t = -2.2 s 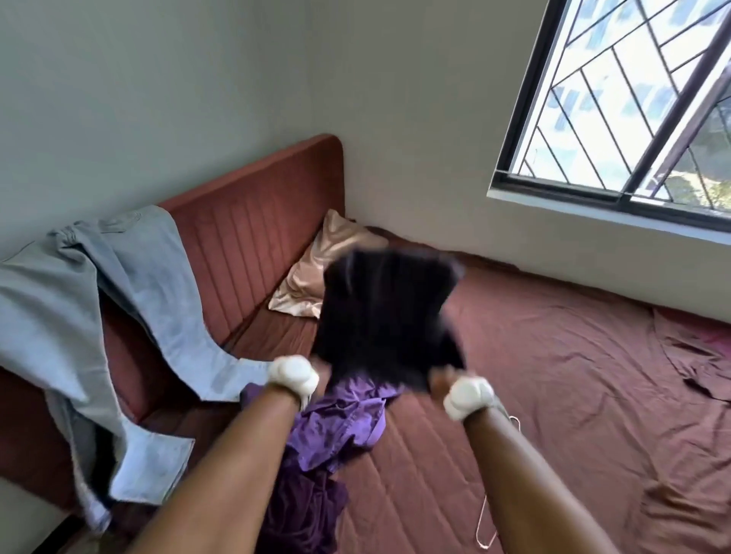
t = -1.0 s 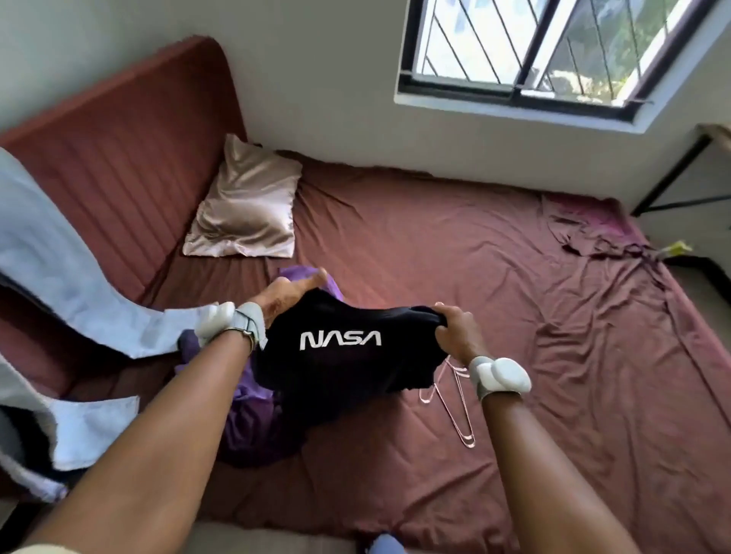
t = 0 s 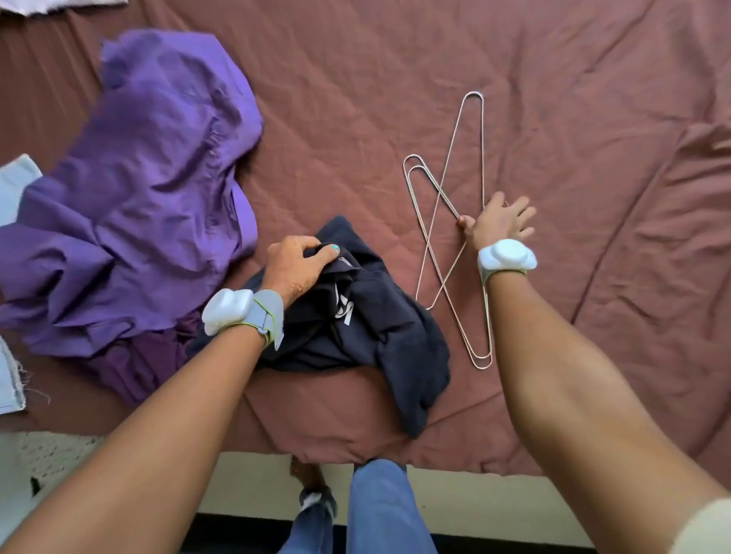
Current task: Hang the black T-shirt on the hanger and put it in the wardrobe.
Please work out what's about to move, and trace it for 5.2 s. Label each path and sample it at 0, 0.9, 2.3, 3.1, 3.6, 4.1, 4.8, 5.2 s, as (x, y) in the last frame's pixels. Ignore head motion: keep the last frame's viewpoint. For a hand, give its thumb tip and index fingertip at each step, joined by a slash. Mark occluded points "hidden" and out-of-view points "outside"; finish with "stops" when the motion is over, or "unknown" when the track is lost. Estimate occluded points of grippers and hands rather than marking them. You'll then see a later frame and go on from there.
black NASA T-shirt: (360, 323) (332, 370) outside hidden hidden hidden hidden hidden
wire hanger: (459, 200) (431, 3) (147, 317) outside hidden hidden hidden hidden
left hand: (335, 243)/(327, 257) (281, 265)/(278, 253) unknown
right hand: (468, 217)/(493, 211) (436, 106)/(443, 86) unknown

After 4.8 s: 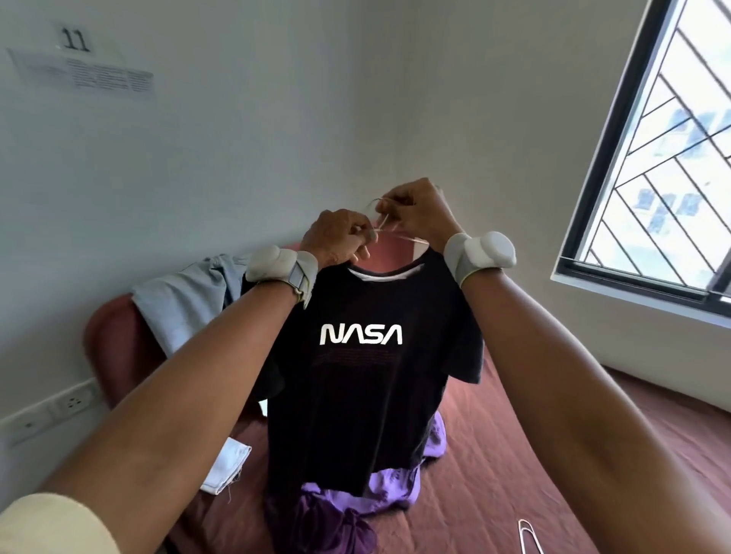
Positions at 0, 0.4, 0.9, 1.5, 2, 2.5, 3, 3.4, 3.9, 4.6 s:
black NASA T-shirt: (356, 377) (371, 392) (370, 401) (397, 392) (299, 359) outside hidden hidden hidden hidden
wire hanger: (383, 246) (403, 277) (419, 280) (407, 280) (291, 223) outside hidden hidden hidden hidden
left hand: (376, 236)/(375, 240) (340, 282)/(336, 281) (362, 288)/(347, 279) (370, 272)/(355, 272) (261, 202)/(263, 210) outside unknown
right hand: (385, 208)/(383, 214) (410, 236)/(412, 248) (445, 239)/(445, 241) (405, 239)/(406, 246) (276, 176)/(277, 173) outside unknown

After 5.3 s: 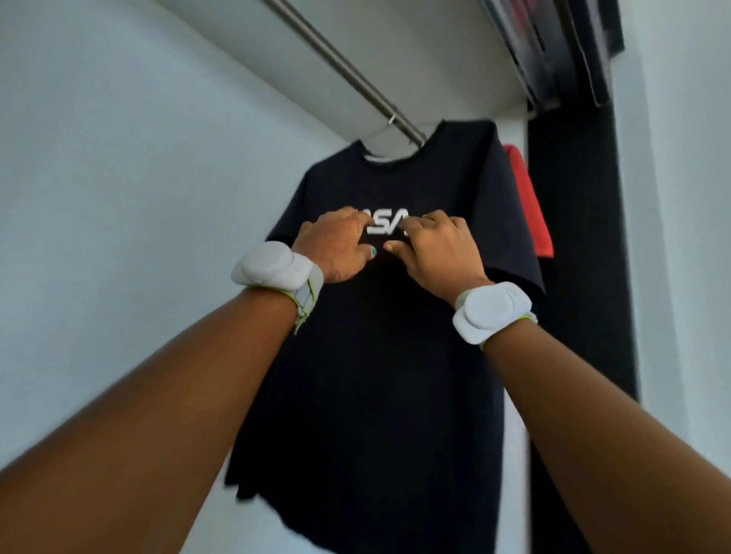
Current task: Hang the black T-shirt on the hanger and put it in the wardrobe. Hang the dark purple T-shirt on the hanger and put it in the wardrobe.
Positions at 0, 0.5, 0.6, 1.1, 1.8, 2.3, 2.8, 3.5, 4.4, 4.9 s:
left hand: (374, 251)/(371, 221) outside unknown
right hand: (390, 247)/(409, 239) outside unknown

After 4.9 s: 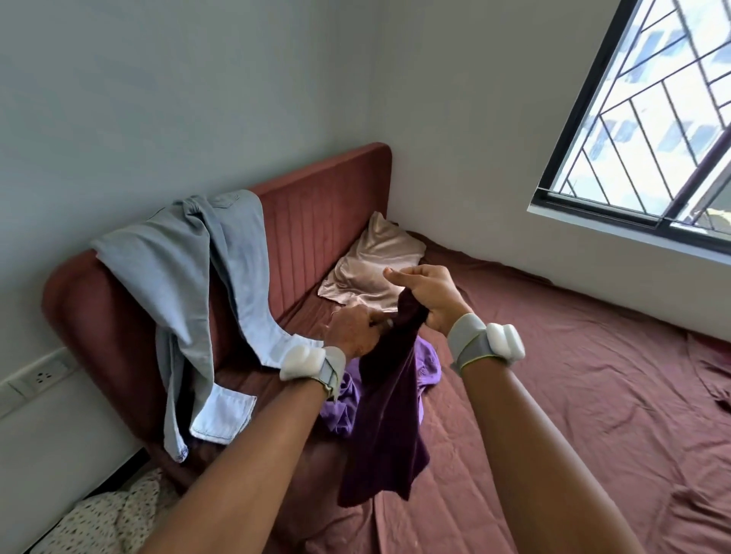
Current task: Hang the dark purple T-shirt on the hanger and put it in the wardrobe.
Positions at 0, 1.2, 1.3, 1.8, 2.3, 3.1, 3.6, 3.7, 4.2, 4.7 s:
dark purple tree-print T-shirt: (386, 406) (434, 362) (440, 358) (440, 323) (443, 341) (462, 339) (468, 375) (484, 388) (512, 485) (493, 485)
left hand: (389, 316)/(388, 310) (443, 288)/(450, 249) (411, 275)/(428, 246) (396, 257)/(407, 238) (391, 257)/(395, 249) (404, 222)/(412, 215) (453, 298)/(444, 295) (453, 302)/(451, 297) (493, 426)/(480, 424) (472, 430)/(466, 436)
right hand: (385, 274)/(401, 283) (487, 307)/(498, 302) (482, 299)/(500, 287) (499, 268)/(496, 272) (516, 279)/(512, 264) (556, 254)/(552, 241) (559, 349)/(554, 346) (559, 359)/(562, 357) (578, 497)/(586, 511) (548, 491)/(559, 491)

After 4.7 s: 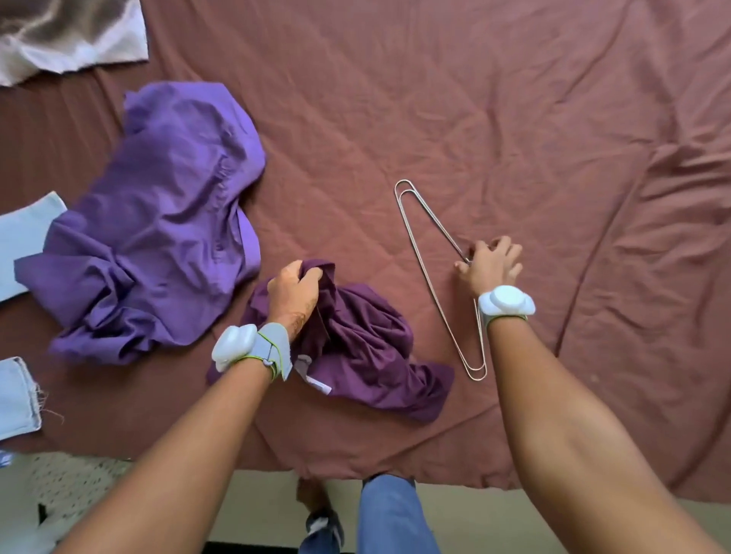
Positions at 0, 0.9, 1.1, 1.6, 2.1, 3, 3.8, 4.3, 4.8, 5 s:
dark purple tree-print T-shirt: (360, 348) (350, 370) (340, 404) outside outside outside hidden hidden hidden hidden
wire hanger: (448, 278) (381, 248) (316, 249) outside outside hidden hidden hidden hidden hidden
left hand: (315, 268)/(311, 280) (234, 318)/(256, 285) (210, 339)/(234, 311) unknown
right hand: (461, 265)/(476, 256) (431, 266)/(423, 274) (376, 283)/(364, 297) outside unknown

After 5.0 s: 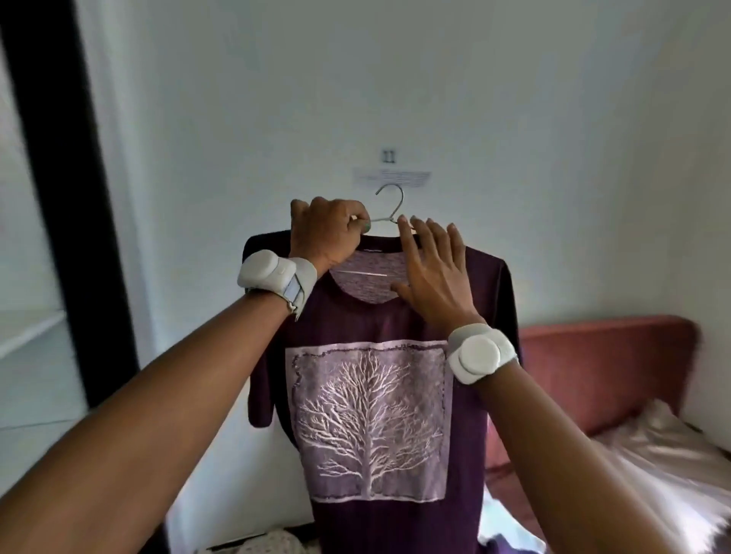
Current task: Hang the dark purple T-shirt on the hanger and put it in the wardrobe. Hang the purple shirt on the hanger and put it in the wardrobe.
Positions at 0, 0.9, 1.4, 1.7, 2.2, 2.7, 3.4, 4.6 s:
dark purple tree-print T-shirt: (371, 417) outside outside outside outside outside outside hidden
wire hanger: (383, 246) outside outside outside outside outside hidden hidden
left hand: (363, 213)/(366, 217) outside outside outside outside outside (175, 339)/(191, 334) outside
right hand: (398, 285)/(407, 221) outside outside outside outside outside (232, 328)/(235, 325) outside

